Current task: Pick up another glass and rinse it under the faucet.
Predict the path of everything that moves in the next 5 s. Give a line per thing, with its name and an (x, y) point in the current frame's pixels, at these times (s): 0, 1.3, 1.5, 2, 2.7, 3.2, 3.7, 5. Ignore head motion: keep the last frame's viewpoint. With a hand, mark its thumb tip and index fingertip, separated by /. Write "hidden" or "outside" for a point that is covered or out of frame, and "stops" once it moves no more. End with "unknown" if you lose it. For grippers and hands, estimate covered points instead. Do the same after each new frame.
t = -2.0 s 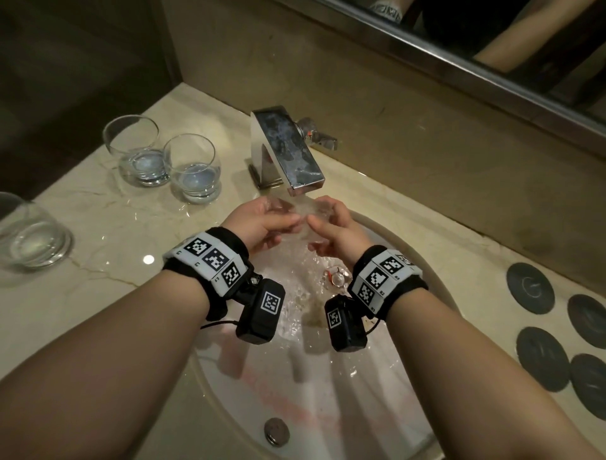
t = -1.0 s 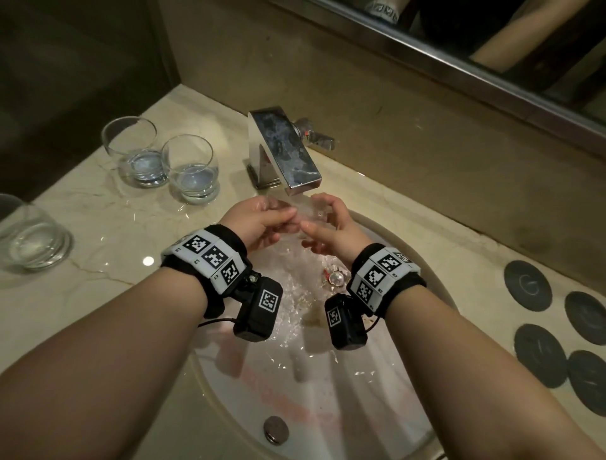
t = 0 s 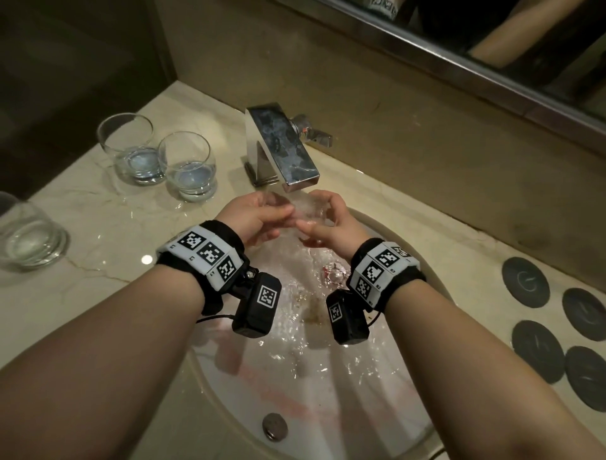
clear drinking glass: (297, 208) (293, 205) (290, 211) (293, 212) (283, 212) (286, 214) (296, 221) (281, 220)
left hand: (292, 207)/(290, 201) (285, 209)/(284, 200) (286, 207)/(286, 201) (289, 220)/(287, 204) (265, 224)/(269, 221) (265, 216)/(276, 234) (295, 229)/(285, 219) (280, 229)/(261, 186)
right hand: (296, 224)/(309, 197) (295, 214)/(309, 198) (300, 188)/(299, 209) (295, 235)/(308, 195) (276, 227)/(298, 200) (271, 227)/(297, 187) (286, 250)/(312, 208) (269, 254)/(289, 207)

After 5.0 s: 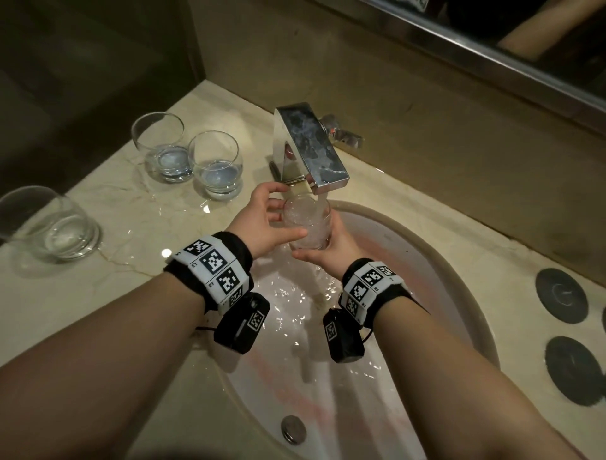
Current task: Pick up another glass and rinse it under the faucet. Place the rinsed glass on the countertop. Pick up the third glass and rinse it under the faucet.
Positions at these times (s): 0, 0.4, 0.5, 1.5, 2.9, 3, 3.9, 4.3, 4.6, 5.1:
clear drinking glass: (307, 222) (312, 225) (318, 227) (302, 270) (152, 222) (152, 221) (144, 224) stops
clear drinking glass: (216, 165) (216, 165) (216, 165) (216, 165) (222, 162) (225, 167) (373, 329) (383, 335) (352, 280) (324, 211)
left hand: (305, 231)/(287, 187) (304, 220)/(284, 196) (308, 221)/(288, 201) (278, 277)/(281, 288) (145, 239)/(156, 235) (149, 244)/(160, 224) (267, 310)/(252, 270) (273, 325)/(260, 290) (263, 280)/(259, 256) (282, 232)/(279, 212)
right hand: (292, 255)/(313, 208) (301, 254)/(319, 216) (307, 255)/(328, 217) (303, 321)/(311, 232) (201, 187)/(244, 146) (203, 190)/(245, 150) (340, 358)/(396, 275) (348, 361)/(408, 300) (327, 302)/(374, 257) (310, 239)/(334, 190)

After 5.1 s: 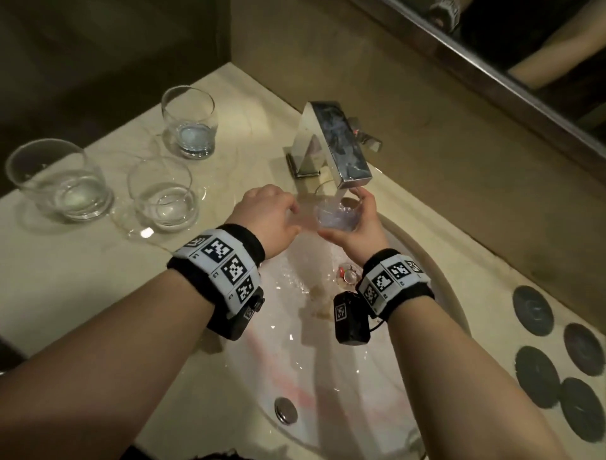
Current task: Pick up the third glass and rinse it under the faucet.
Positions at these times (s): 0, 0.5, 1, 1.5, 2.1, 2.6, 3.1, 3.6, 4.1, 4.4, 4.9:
clear drinking glass: (338, 207) (335, 204) (337, 221) (361, 254) (339, 230) (337, 208) (333, 205) (336, 205) (330, 210) (334, 204) (333, 210)
left hand: (299, 221)/(296, 202) (297, 227)/(295, 212) (303, 230)/(303, 217) (311, 260)/(308, 249) (336, 237)/(345, 238) (324, 205)/(329, 202) (329, 216)/(327, 204) (332, 200)/(332, 200) (337, 209)/(338, 201) (325, 200)/(325, 193) (337, 210)/(337, 202)
right hand: (321, 232)/(348, 189) (314, 230)/(342, 184) (328, 249)/(345, 192) (370, 276)/(336, 224) (324, 262)/(338, 203) (335, 221)/(347, 191) (334, 208)/(340, 198) (338, 207)/(347, 186) (347, 191)/(328, 208) (330, 215)/(340, 193) (349, 189)/(344, 203)

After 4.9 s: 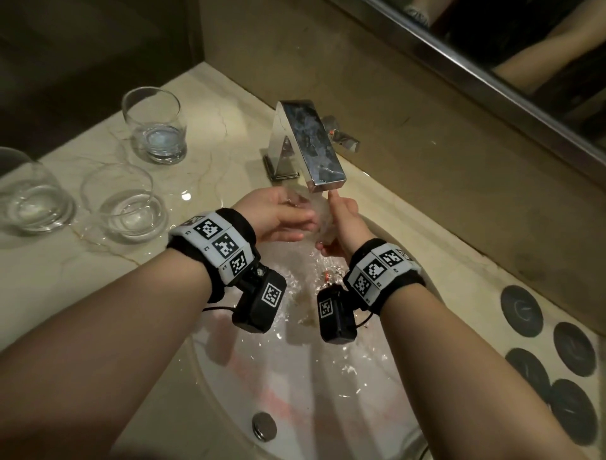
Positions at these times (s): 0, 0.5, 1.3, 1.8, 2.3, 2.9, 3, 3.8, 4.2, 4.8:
left hand: (313, 214)/(313, 206) (298, 203)/(302, 196) (311, 217)/(312, 202) (300, 212)/(299, 203) (298, 208)/(301, 196) (303, 214)/(305, 201) (308, 220)/(309, 204) (305, 213)/(305, 200) (301, 212)/(303, 199) (297, 208)/(297, 202)
right hand: (327, 191)/(324, 205) (335, 185)/(311, 207) (338, 183)/(309, 214) (309, 229)/(322, 197) (331, 189)/(305, 213) (312, 217)/(324, 202) (326, 195)/(313, 216) (313, 220)/(326, 204) (308, 223)/(324, 198) (313, 202)/(319, 206)

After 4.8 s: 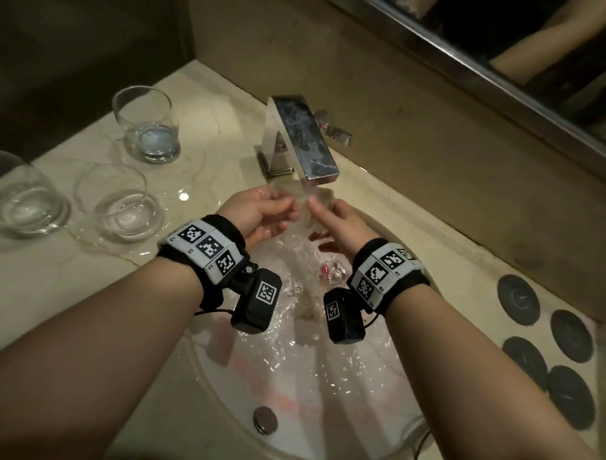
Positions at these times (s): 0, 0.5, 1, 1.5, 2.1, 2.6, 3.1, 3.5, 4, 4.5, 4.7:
left hand: (291, 204)/(292, 198) (277, 203)/(287, 220) (280, 212)/(283, 200) (287, 204)/(295, 201) (296, 212)/(300, 206) (300, 210)/(301, 200) (304, 211)/(305, 202) (301, 204)/(301, 203) (300, 196)/(302, 194) stops
right hand: (308, 197)/(314, 201) (284, 224)/(311, 179) (297, 199)/(319, 186) (306, 228)/(325, 193) (330, 185)/(301, 213) (317, 190)/(302, 213) (317, 194)/(303, 214) (300, 222)/(316, 195) (301, 224)/(324, 194) (315, 186)/(320, 202) (318, 197)/(314, 207)

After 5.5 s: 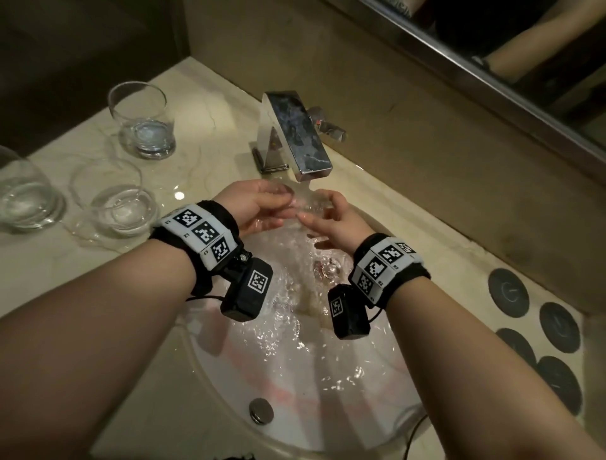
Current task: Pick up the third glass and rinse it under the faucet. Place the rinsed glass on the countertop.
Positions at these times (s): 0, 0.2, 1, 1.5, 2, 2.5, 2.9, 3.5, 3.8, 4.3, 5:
clear drinking glass: (301, 201) (303, 208) (294, 201) (294, 209) (291, 214) (316, 232) (340, 254) (304, 276) (303, 281) (177, 282) outside
left hand: (290, 197)/(294, 191) (302, 215)/(305, 207) (313, 230)/(284, 171) (308, 228)/(287, 177) (306, 237)/(284, 185) (332, 265)/(310, 192) (355, 298)/(335, 215) (284, 282)/(258, 227) (267, 281)/(258, 265) (155, 308)/(167, 279) outside
right hand: (296, 218)/(313, 193) (288, 235)/(315, 197) (275, 233)/(296, 195) (348, 194)/(360, 149) (342, 182)/(344, 132) (309, 279)/(332, 212) (314, 298)/(352, 233) (306, 311)/(315, 238) (317, 296)/(295, 243) (168, 328)/(197, 234) outside/(15, 227)

